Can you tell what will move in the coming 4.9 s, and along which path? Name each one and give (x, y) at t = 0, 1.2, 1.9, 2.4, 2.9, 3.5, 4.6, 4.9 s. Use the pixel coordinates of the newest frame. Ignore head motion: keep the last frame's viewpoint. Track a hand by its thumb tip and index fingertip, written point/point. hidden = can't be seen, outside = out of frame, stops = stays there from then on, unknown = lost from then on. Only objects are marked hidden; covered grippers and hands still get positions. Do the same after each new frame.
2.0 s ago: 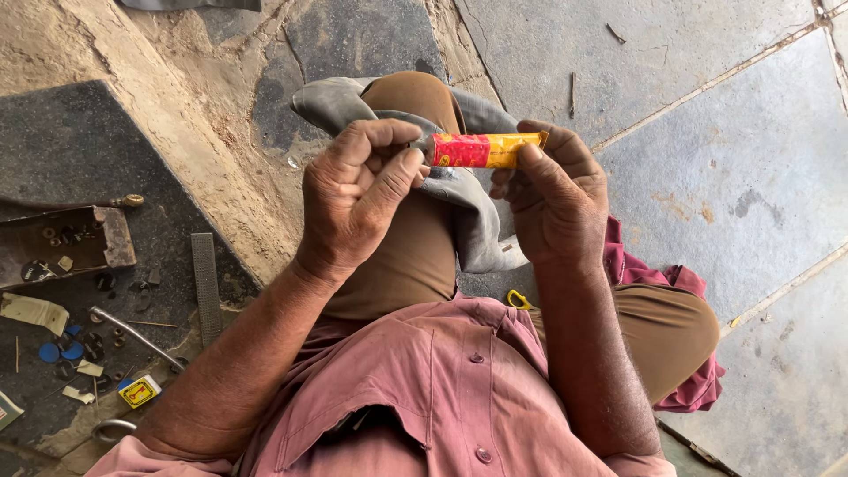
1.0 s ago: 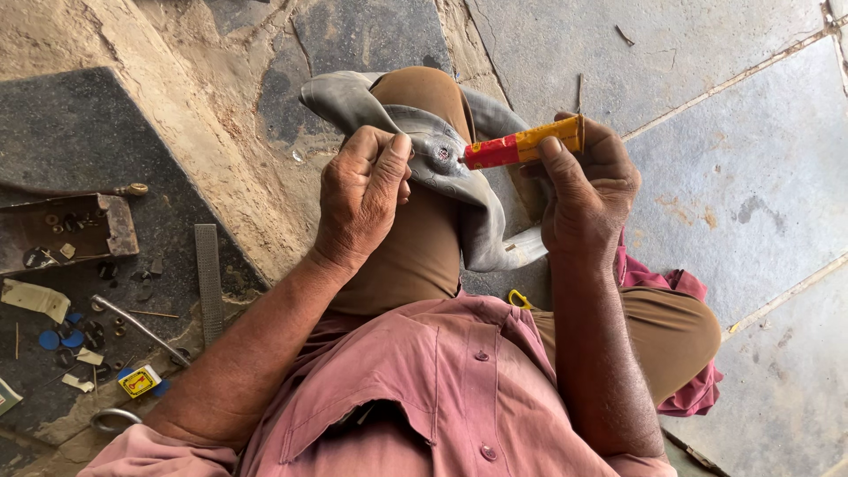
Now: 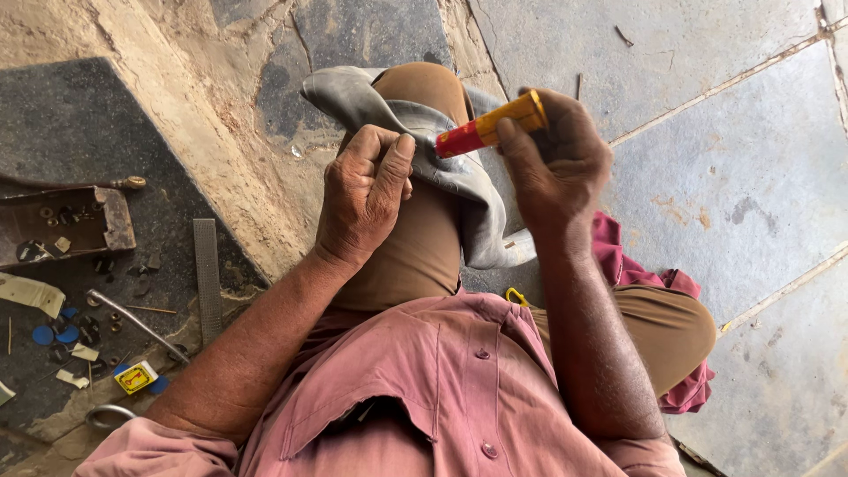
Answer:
red and yellow glue tube: (488, 129) (500, 135) (492, 135) (501, 137) (505, 134) (414, 86) (412, 94) (411, 94)
left hand: (407, 144)/(405, 158) (407, 144)/(403, 160) (417, 145)/(422, 168) (437, 162)/(427, 148) (439, 154)/(426, 143) (356, 101)/(372, 112) (347, 102)/(363, 113) (349, 103)/(365, 119)
right hand: (506, 125)/(525, 95) (516, 129)/(536, 102) (538, 129)/(532, 111) (549, 132)/(536, 113) (552, 132)/(539, 115) (454, 199)/(471, 132) (433, 236)/(437, 157) (431, 245)/(428, 171)

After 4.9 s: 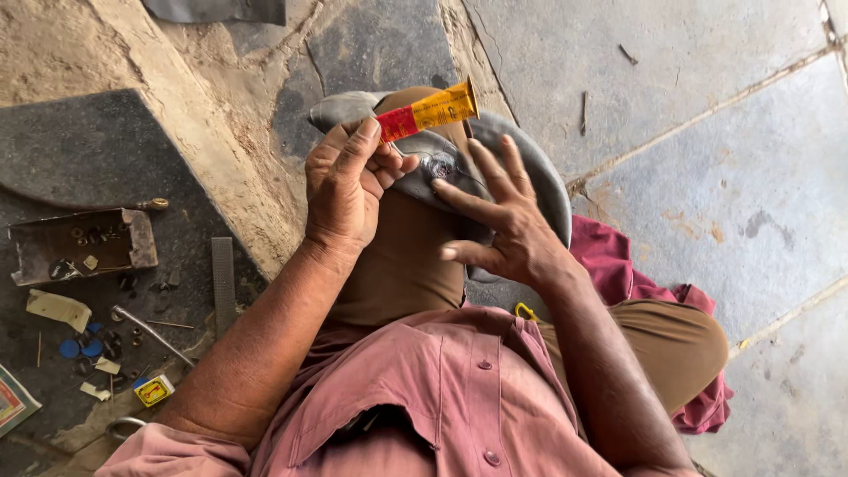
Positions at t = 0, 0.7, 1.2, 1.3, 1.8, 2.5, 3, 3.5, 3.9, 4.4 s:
red and yellow glue tube: (424, 113) (427, 113) (431, 108) (434, 112) (432, 111) (432, 118) (444, 117) (455, 211) (421, 233) (415, 243)
left hand: (366, 122)/(381, 137) (369, 122)/(382, 133) (372, 122)/(384, 132) (374, 121)/(385, 130) (377, 123)/(390, 124) (378, 122)/(390, 128) (389, 131)/(399, 123) (394, 226)/(402, 234) (356, 249)/(374, 263) (83, 227)/(21, 231)
right hand: (442, 257)/(440, 185) (444, 239)/(457, 165) (444, 238)/(451, 172) (440, 241)/(450, 174) (434, 239)/(447, 173) (443, 242)/(451, 176) (476, 226)/(478, 192) (476, 210)/(472, 204) (442, 226)/(438, 218) (426, 237)/(417, 220)

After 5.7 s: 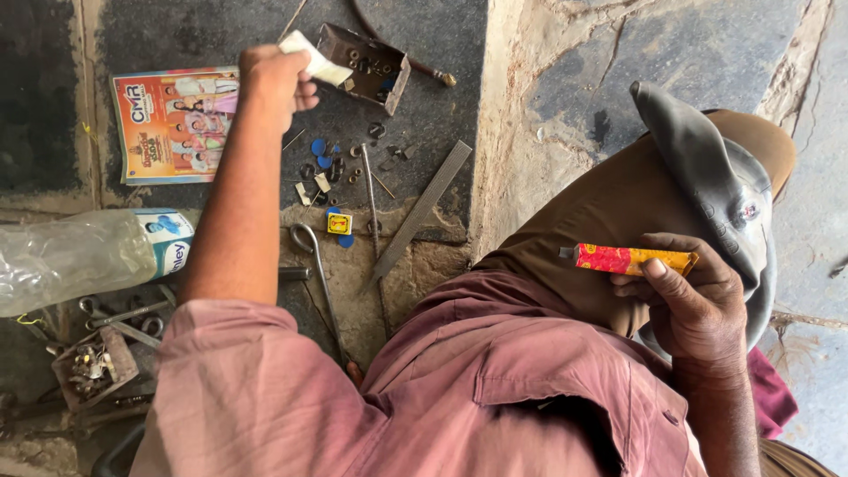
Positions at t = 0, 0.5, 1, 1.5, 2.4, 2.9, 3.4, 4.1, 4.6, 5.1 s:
red and yellow glue tube: (632, 261) (638, 260) (636, 260) (637, 260) (635, 257) (636, 261) (636, 259) (618, 257) (566, 254) (614, 273)
long cream paper strip: (318, 61) (352, 68) stops
round blue patch: (318, 146) (324, 142) (329, 138) (327, 129) (323, 110) stops
small cream paper scrap: (322, 182) (322, 182) (322, 182) (322, 182) (309, 143) (304, 146) stops
left hand: (305, 61)/(304, 70) (335, 144)/(324, 130) (324, 137)/(323, 130) (318, 123)/(311, 122) (330, 170)/(304, 159) (337, 138)/(324, 135) (404, 147)/(406, 146) (359, 117)/(365, 101) (500, 236)/(494, 239) (378, 191)/(381, 183)
right hand: (653, 263)/(645, 243) (658, 263)/(652, 242) (656, 264)/(648, 241) (656, 264)/(649, 243) (656, 262)/(651, 242) (656, 266)/(651, 246) (658, 266)/(652, 245) (649, 264)/(642, 241) (605, 257)/(598, 235) (658, 278)/(645, 261)

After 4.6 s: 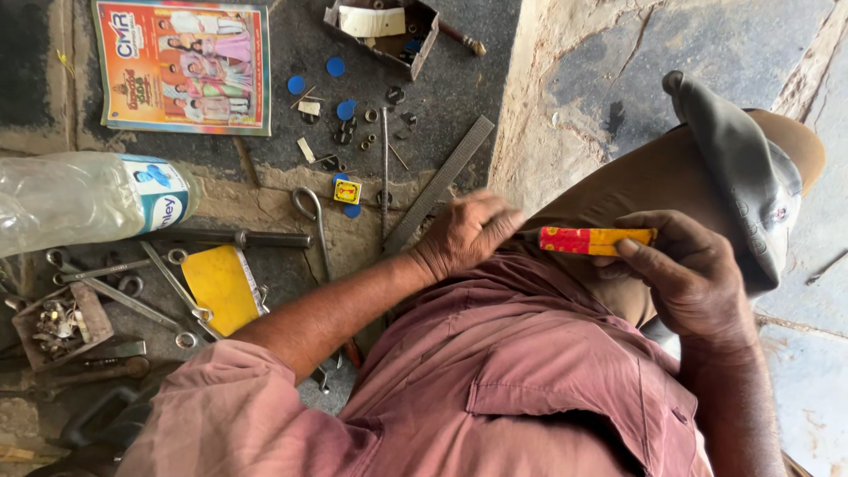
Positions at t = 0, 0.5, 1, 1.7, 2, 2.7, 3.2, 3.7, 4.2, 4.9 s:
red and yellow glue tube: (595, 241) (641, 265) (648, 265) (641, 281) (641, 281) (641, 281) (641, 281) (645, 286) stops
small black rubber patch: hidden hidden hidden hidden (730, 297) (796, 334) (834, 358) (808, 347) hidden hidden
left hand: (518, 218)/(509, 221) (389, 159)/(392, 152) (377, 106)/(379, 103) (581, 180)/(609, 146) (721, 300)/(755, 257) (797, 356)/(783, 329) (824, 387)/(800, 367) (801, 360)/(775, 347) (458, 65)/(437, 81) (443, 134)/(441, 108)
right hand: (628, 248)/(621, 225) (677, 273)/(665, 255) (679, 277)/(672, 258) (708, 309)/(731, 287) (737, 324)/(735, 277) (820, 356)/(808, 350) outside/(840, 356) outside/(827, 339) (650, 305)/(682, 272) (623, 314)/(638, 284)

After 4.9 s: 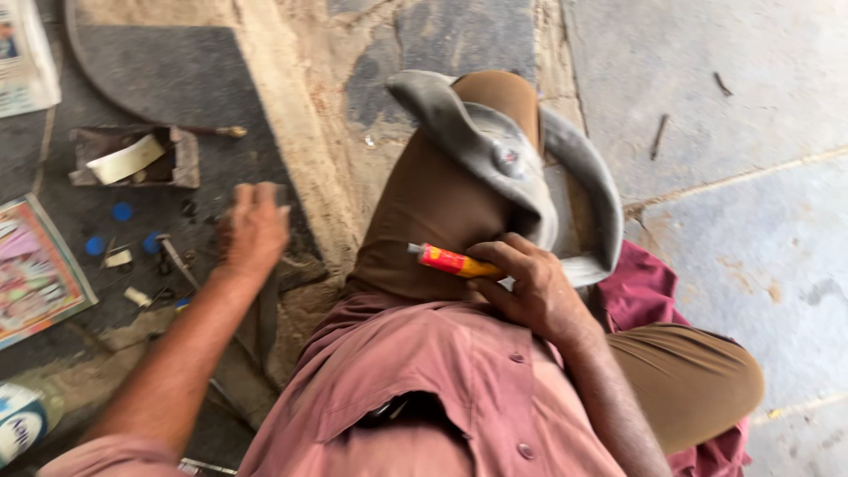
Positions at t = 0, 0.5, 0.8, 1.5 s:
left hand: (283, 211)/(266, 193) (356, 230)/(338, 217) (339, 287)/(347, 241) (300, 335)/(307, 316)

